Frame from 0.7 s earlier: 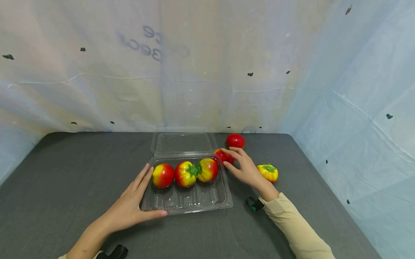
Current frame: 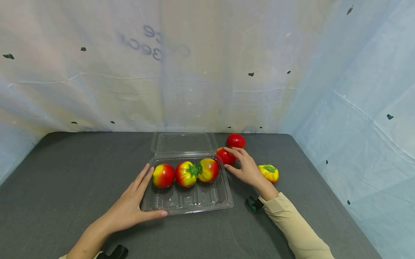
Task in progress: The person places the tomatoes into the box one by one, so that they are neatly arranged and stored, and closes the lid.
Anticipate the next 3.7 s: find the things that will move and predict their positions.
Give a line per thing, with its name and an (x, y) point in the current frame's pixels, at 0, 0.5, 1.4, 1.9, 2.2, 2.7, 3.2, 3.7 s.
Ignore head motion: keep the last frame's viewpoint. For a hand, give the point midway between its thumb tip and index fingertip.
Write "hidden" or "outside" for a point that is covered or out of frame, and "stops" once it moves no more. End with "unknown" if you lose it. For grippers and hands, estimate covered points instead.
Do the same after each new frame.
red and yellow tomato: (226, 156) (227, 156) (229, 156) (231, 155) (231, 154) (233, 150) (229, 150) (219, 153)

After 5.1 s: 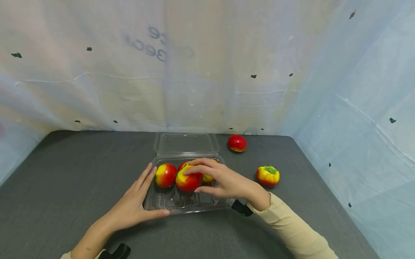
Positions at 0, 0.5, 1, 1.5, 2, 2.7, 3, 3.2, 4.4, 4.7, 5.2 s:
red and yellow tomato: (189, 179) (181, 187) (174, 194) (170, 196) stops
right hand: (188, 185) (180, 192) (172, 197) (167, 197) (166, 197) (167, 196) (166, 197) (168, 196) (192, 185) (197, 183) (209, 179)

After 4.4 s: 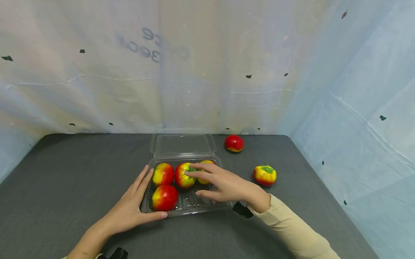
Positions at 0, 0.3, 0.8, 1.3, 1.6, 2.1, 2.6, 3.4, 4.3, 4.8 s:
right hand: (189, 186) (194, 184) (206, 180) (219, 177) (225, 175) (235, 175) (246, 174) (258, 174) (259, 176) (254, 178)

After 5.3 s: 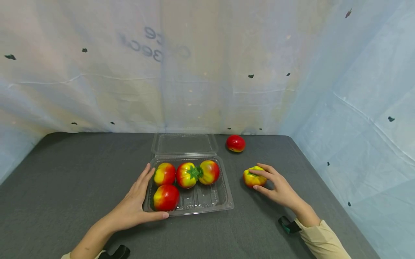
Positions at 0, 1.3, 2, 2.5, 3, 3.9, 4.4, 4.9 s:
yellow and red tomato with green stem: (255, 177) (246, 172) (236, 171) (224, 172) (218, 176) (202, 188) (195, 194) (193, 195)
right hand: (251, 181) (242, 179) (232, 177) (221, 180) (214, 183) (199, 196) (193, 198) (191, 197)

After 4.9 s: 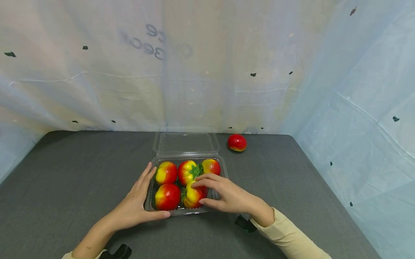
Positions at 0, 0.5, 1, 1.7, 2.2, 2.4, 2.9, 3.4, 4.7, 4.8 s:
right hand: (193, 197) (190, 198) (197, 194) (216, 174) (222, 165) (223, 162) (226, 157) (226, 154) (223, 145) (223, 145)

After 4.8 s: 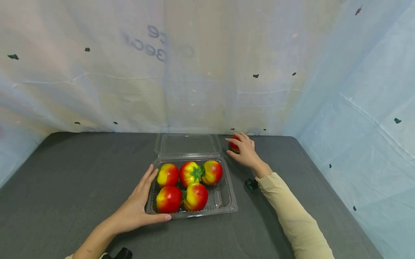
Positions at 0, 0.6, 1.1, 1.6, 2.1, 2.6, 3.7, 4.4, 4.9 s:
red and yellow tomato: (238, 144) (238, 144) (241, 143) (244, 143) (246, 145) (245, 145) (242, 146) (237, 156) (233, 164)
right hand: (225, 146) (225, 145) (232, 144) (237, 145) (238, 146) (238, 146) (235, 150) (232, 160) (230, 167)

